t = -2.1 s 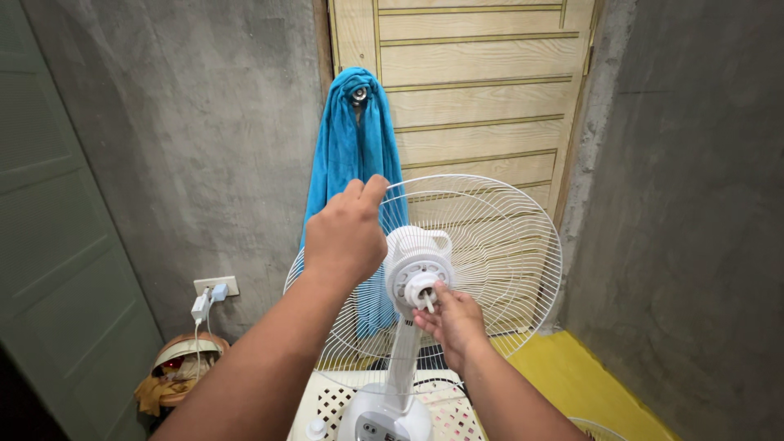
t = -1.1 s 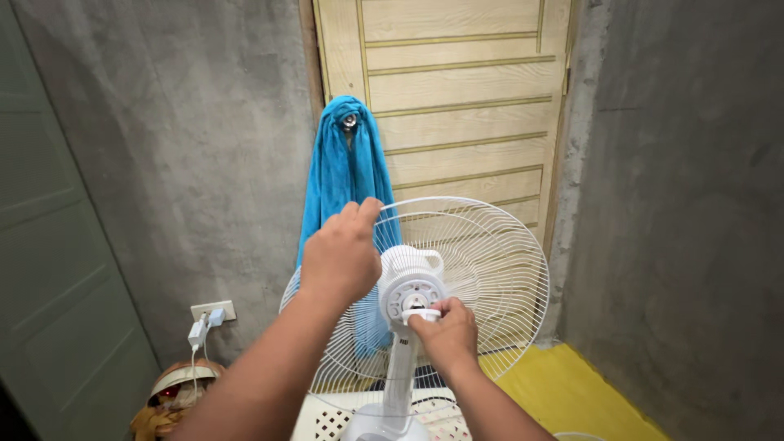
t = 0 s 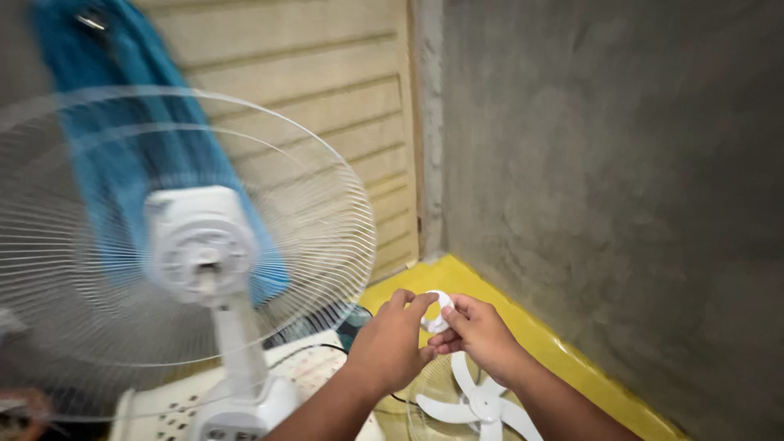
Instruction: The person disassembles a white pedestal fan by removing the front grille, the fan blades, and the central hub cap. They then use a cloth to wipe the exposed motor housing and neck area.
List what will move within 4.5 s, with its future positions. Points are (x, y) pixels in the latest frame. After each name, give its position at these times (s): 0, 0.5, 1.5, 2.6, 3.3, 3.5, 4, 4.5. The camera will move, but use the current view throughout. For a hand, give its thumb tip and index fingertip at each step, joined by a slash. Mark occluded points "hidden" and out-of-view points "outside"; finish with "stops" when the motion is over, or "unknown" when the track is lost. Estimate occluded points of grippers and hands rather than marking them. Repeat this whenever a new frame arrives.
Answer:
white wire rear fan grille: (196, 239) (196, 239) (196, 239) (196, 239) (196, 239) (197, 253) (233, 278) (354, 259)
white plastic locking ring: (436, 311) (472, 355) (461, 373) hidden hidden hidden hidden hidden
left hand: (433, 354)/(436, 294) (470, 375)/(468, 338) (411, 322)/(413, 322) (53, 269)/(21, 214) outside outside outside (160, 189)/(161, 203)
right hand: (446, 302)/(432, 307) (485, 363)/(482, 360) (445, 318)/(440, 327) (159, 279)/(188, 292) (299, 197)/(341, 139) (321, 202)/(326, 205) (367, 202)/(364, 203) (420, 196)/(430, 167)

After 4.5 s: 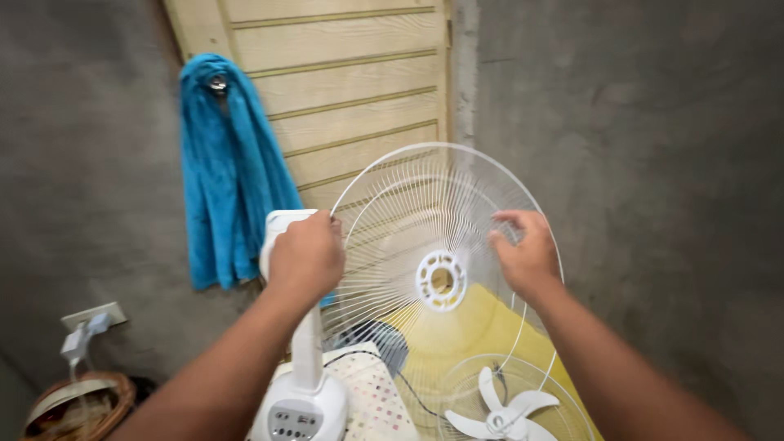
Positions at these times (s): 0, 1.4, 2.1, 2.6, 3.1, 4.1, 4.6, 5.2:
white wire rear fan grille: (441, 281) (535, 424) (428, 400) stops
mustard yellow wiping cloth: outside outside outside outside outside (278, 352) (351, 324) (361, 354)
left hand: (339, 223)/(331, 232) (468, 429)/(465, 431) (382, 371)/(390, 367) (225, 414)/(233, 413) (230, 423)/(220, 413) (239, 317)/(244, 295) (301, 343)/(269, 305) (318, 356)/(303, 330)
right hand: (493, 237)/(501, 217) outside (452, 370)/(448, 363) (332, 404)/(331, 397) (358, 399)/(360, 387) (302, 319)/(295, 319) (368, 303)/(363, 294) (368, 336)/(361, 330)

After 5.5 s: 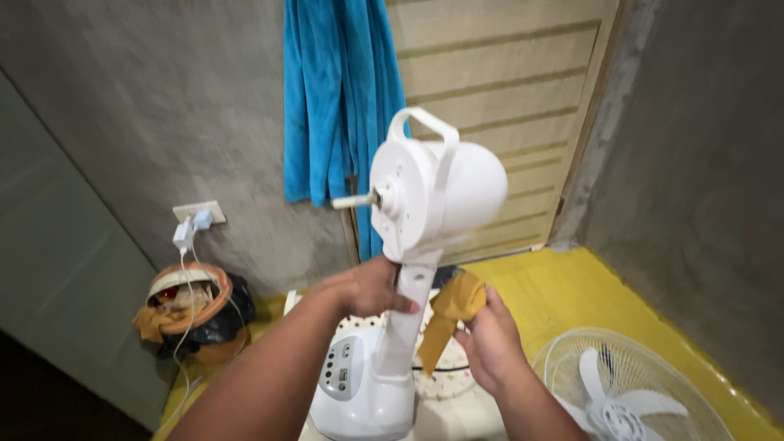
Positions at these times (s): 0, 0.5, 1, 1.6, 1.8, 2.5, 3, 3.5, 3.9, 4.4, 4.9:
white fan body with motor and base: (408, 282) (413, 258) (411, 260) (416, 267) stops
mustard yellow wiping cloth: (451, 310) (432, 314) (435, 325) (442, 313) (444, 333) (452, 375) (512, 352) outside outside (537, 377) (475, 393)
small white hub cap: (316, 359) (316, 359) (316, 359) (316, 359) (324, 363) (377, 310) (515, 295) (583, 353) (640, 403) outside outside
black power cord: (447, 369) (447, 369) (447, 369) (447, 369) (447, 369) (447, 369) (447, 369) (447, 369) (542, 377) (510, 345) (455, 348)
left hand: (417, 313)/(422, 263) (447, 277)/(429, 249) (429, 280)/(412, 257) (342, 320)/(353, 289) (312, 379)/(315, 346) (379, 325)/(367, 303) (516, 315)/(509, 285) (507, 355)/(502, 337) (488, 395)/(473, 389) (468, 343)/(465, 350) (419, 351)/(424, 363)
right hand: (466, 296)/(460, 281) (440, 302)/(439, 293) (443, 309)/(438, 304) (457, 299)/(452, 294) (455, 309)/(454, 304) (430, 325)/(425, 332) (523, 307)/(513, 311) (640, 403)/(631, 407) (639, 402)/(629, 404) (538, 347)/(535, 334) (466, 354)/(471, 358)

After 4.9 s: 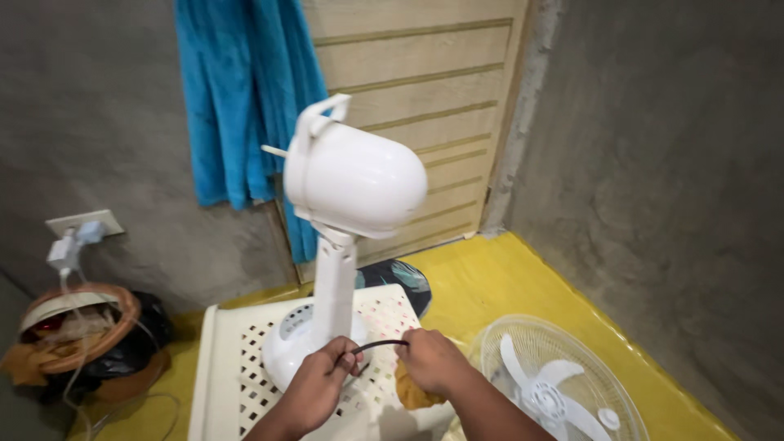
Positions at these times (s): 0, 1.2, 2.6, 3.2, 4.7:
white fan body with motor and base: (334, 257) (334, 257) (340, 232) (306, 233) (290, 273)
mustard yellow wiping cloth: (414, 387) (446, 305) hidden (377, 316) (327, 194)
black power cord: (382, 343) (411, 322) hidden (425, 285) (425, 285)
left hand: (351, 352)/(357, 363) (368, 359)/(372, 373) (349, 298)/(328, 241) (333, 281)/(287, 242) (301, 140)/(289, 103)
right hand: (400, 348)/(406, 352) (446, 284)/(446, 273) (421, 309)/(408, 286) (398, 304)/(385, 287) (300, 146)/(300, 100)

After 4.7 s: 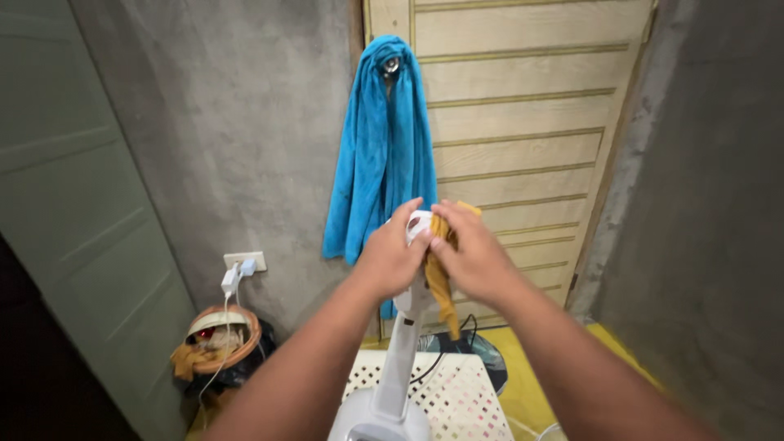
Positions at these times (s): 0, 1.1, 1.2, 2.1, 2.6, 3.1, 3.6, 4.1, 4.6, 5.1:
white fan body with motor and base: (404, 325) (396, 305) (395, 304) (398, 292) (396, 296) (395, 311) (396, 306) (401, 298) (404, 298) (403, 291)
mustard yellow wiping cloth: (442, 269) (433, 269) (430, 270) (436, 274) (440, 282) (443, 288) (440, 283) (446, 285) (457, 294) (455, 294)
left hand: (427, 229)/(420, 202) (403, 213)/(411, 221) (401, 211)/(411, 221) (399, 211)/(411, 223) (403, 215)/(416, 224) stops
right hand: (428, 235)/(432, 204) (431, 231)/(424, 222) (429, 228)/(425, 199) (432, 250)/(431, 235) (420, 251)/(419, 216) (429, 258)/(418, 217) (425, 253)/(419, 217) (432, 252)/(423, 218) (453, 251)/(433, 217) (470, 248)/(466, 241)

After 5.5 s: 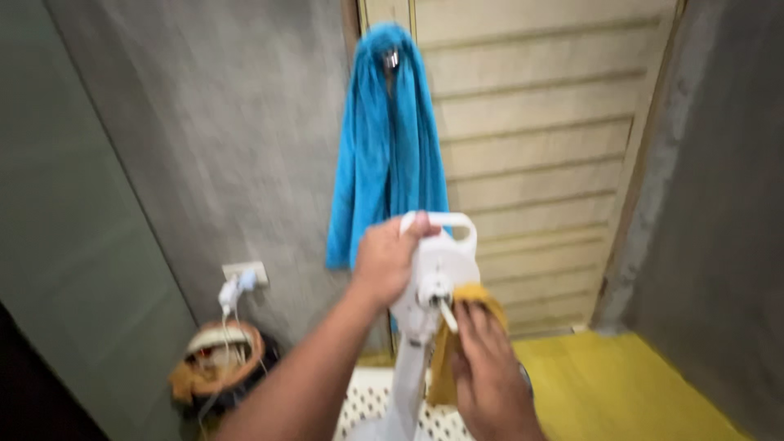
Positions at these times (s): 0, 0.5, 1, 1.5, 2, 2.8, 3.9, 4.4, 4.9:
mustard yellow wiping cloth: (458, 331) (464, 331) (456, 336) (468, 378) (492, 405) (486, 410) (477, 407) stops
right hand: (460, 358)/(464, 307) (452, 361)/(455, 302) (453, 383)/(459, 321) (483, 327)/(487, 310) (474, 305)/(470, 296) (466, 308)/(462, 298) (471, 302)/(464, 293) (465, 310)/(459, 300) (469, 309)/(465, 296)

